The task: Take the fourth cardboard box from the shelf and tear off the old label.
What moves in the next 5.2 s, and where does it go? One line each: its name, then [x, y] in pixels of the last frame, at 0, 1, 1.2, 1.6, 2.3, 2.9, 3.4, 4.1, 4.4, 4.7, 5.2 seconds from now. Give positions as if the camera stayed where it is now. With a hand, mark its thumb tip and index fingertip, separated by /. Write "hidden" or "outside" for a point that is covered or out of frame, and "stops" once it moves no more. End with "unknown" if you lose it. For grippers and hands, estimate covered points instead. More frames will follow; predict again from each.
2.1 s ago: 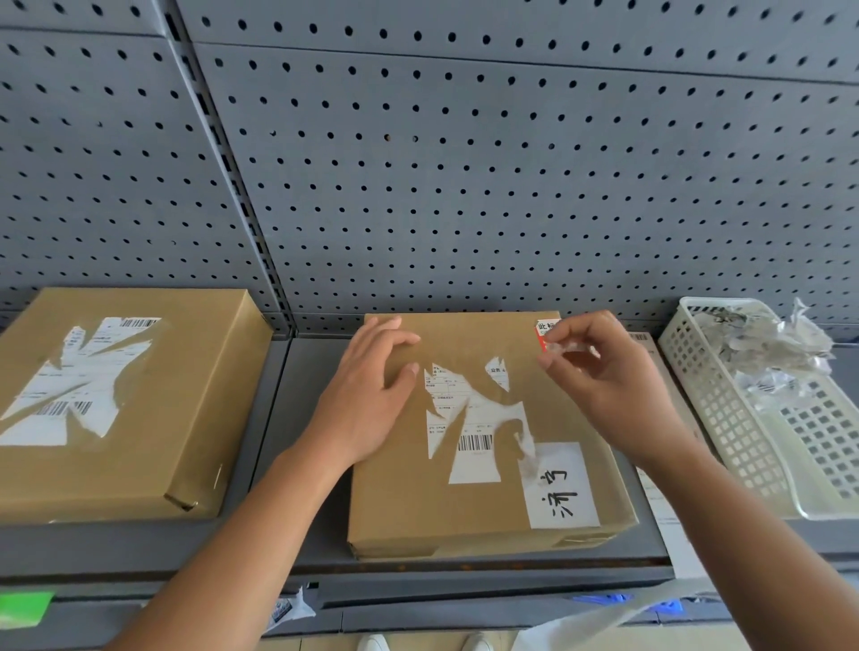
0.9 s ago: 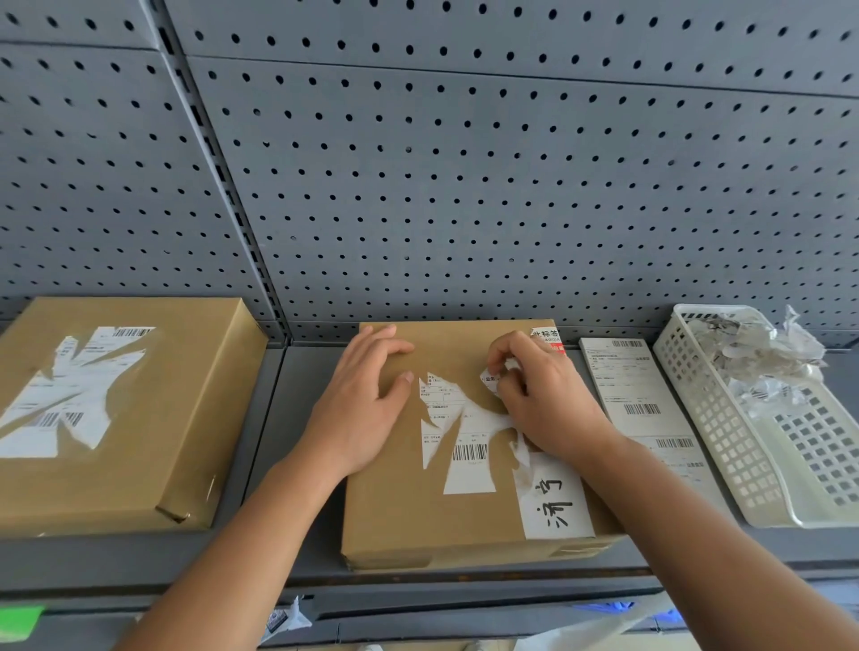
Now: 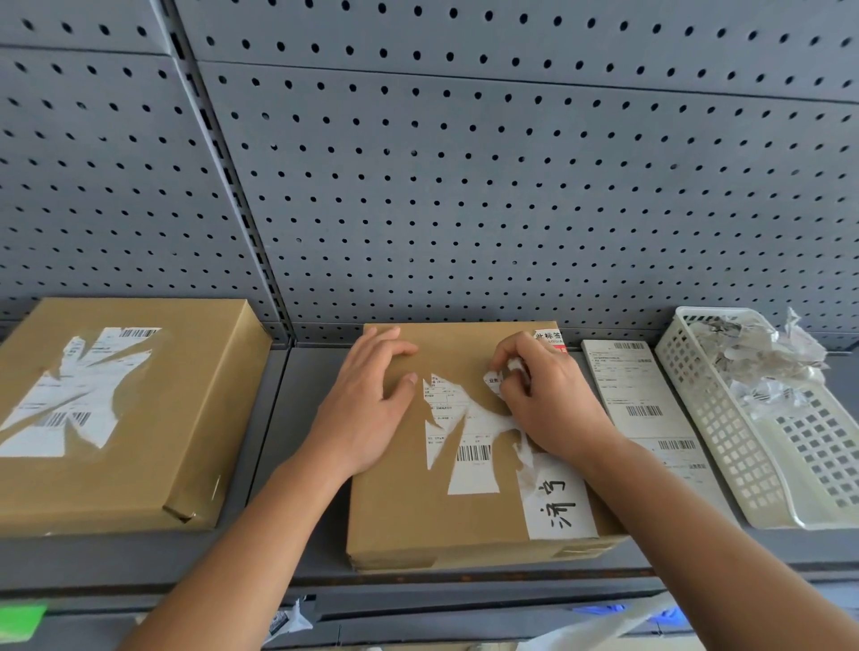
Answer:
small white label scrap: [515, 365] [523, 371] [511, 359] [572, 350] [809, 377] [819, 362] [710, 331] hidden hidden hidden hidden
right hand: [518, 375]/[500, 369] [521, 378]/[506, 376] [514, 367]/[506, 342] [578, 355]/[576, 349] [799, 366]/[792, 368] [808, 344]/[794, 332] [699, 309]/[683, 293] [514, 364]/[501, 365] [522, 361]/[505, 367] [522, 362]/[504, 367] [512, 367]/[497, 367]

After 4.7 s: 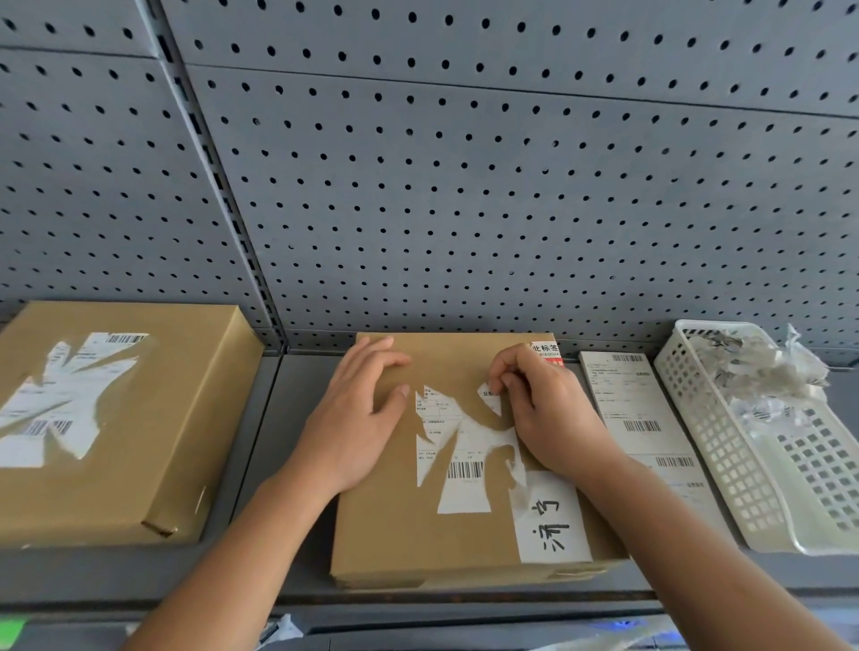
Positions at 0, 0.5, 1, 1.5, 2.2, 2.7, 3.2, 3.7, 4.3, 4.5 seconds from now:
right hand: [517, 376]/[499, 381] [506, 381]/[491, 380] [506, 412]/[502, 391] [503, 405]/[502, 394] [500, 415]/[509, 406] [506, 411]/[512, 409] [504, 401]/[507, 401] [507, 400]/[506, 400] [512, 397]/[511, 404] [506, 411]/[507, 409]

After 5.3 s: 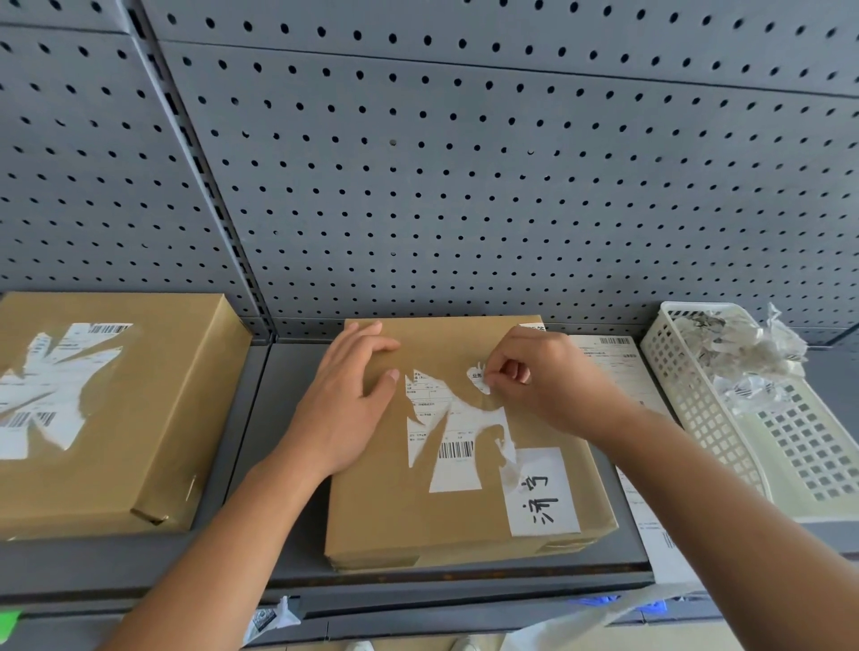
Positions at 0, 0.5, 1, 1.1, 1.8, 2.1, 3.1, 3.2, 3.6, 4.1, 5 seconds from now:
teardrop-shaped printed label fragment: [478, 377] [478, 377] [478, 377] [477, 377] [477, 374] [474, 374] [517, 335] [536, 334] [677, 334] [800, 374] hidden
right hand: [494, 381]/[494, 385] [494, 387]/[491, 393] [501, 383]/[498, 385] [498, 391]/[494, 391] [496, 364]/[491, 368] [484, 384]/[481, 380] [534, 342]/[526, 339] [547, 344]/[540, 335] [682, 341]/[683, 340] [778, 363]/[772, 359] [765, 335]/[738, 323]

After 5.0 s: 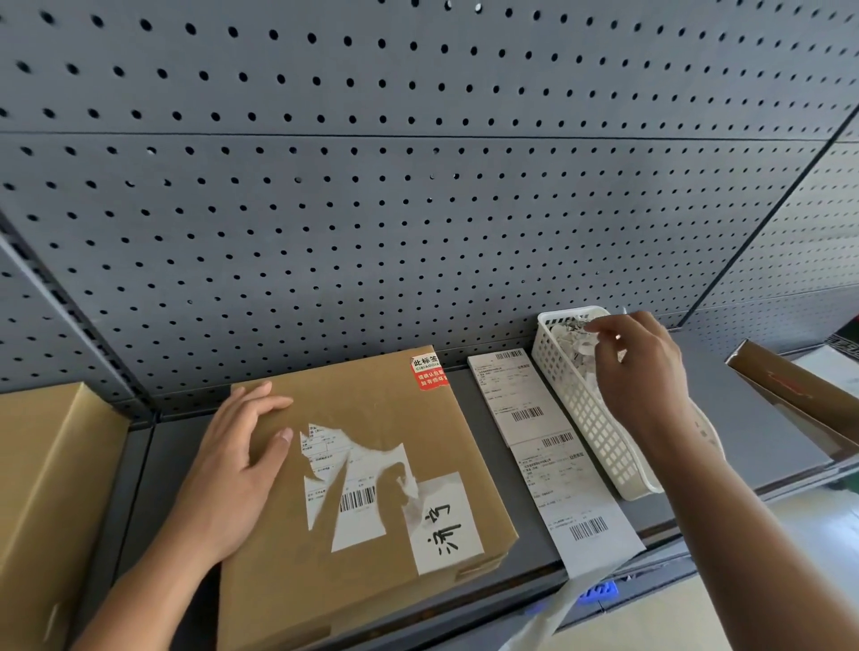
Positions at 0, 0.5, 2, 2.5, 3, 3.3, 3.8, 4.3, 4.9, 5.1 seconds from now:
right hand: [609, 334]/[588, 327] [505, 330]/[489, 328] [334, 414]/[313, 424] [335, 408]/[319, 415] [322, 413]/[315, 427] [323, 413]/[316, 428] [329, 413]/[316, 428] [330, 412]/[317, 427] [326, 420]/[307, 424] [327, 417]/[309, 423]

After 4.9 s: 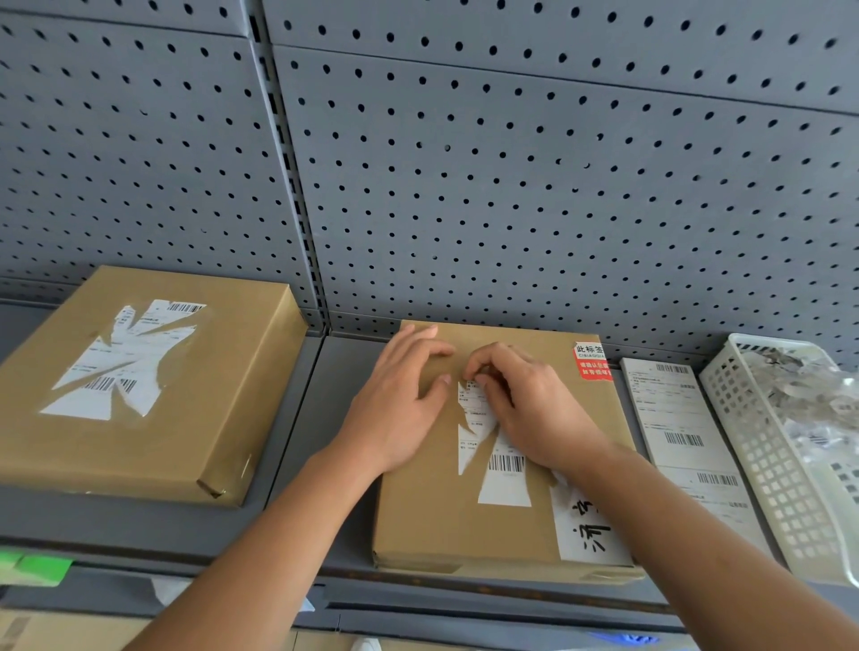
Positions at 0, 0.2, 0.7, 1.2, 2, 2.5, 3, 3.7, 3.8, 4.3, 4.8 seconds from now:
right hand: [487, 378]/[471, 376] [488, 376]/[473, 376] [481, 382]/[472, 375] [490, 378]/[472, 373] [507, 384]/[495, 382] [506, 387]/[491, 355] [521, 406]/[509, 399] [539, 403]/[533, 398] [534, 397]/[524, 391] [536, 395]/[507, 390] [497, 396]/[470, 376]

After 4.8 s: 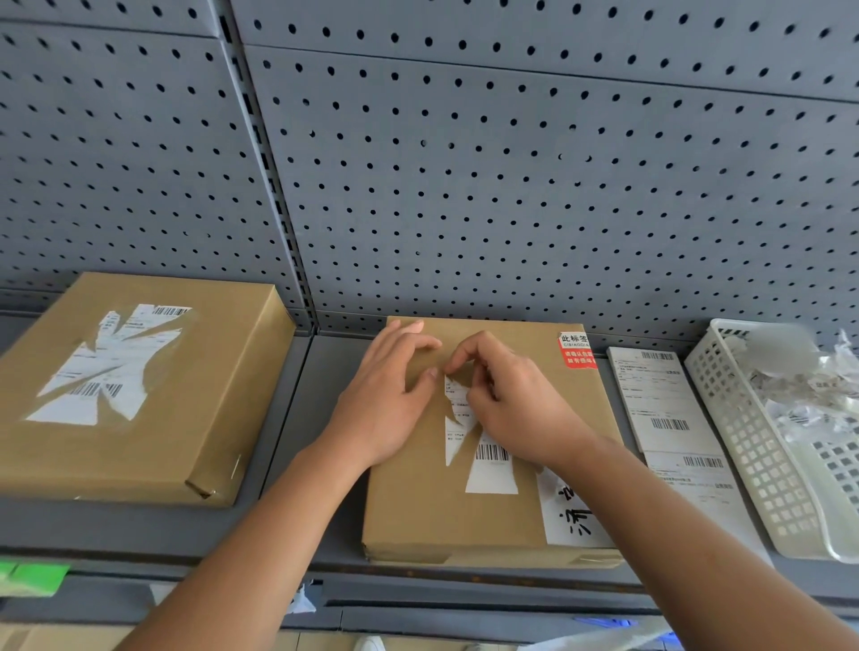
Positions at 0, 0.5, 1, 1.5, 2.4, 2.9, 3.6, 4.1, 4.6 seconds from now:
narrow white label strip: [456, 401] [456, 401] [456, 401] [456, 404] [472, 408] [550, 377] [738, 369] outside [841, 395]
right hand: [483, 387]/[455, 369] [475, 390]/[452, 372] [477, 387]/[458, 379] [450, 385]/[446, 381] [486, 388]/[481, 395] [557, 348]/[557, 349] [728, 370]/[734, 350] outside outside/[850, 391]

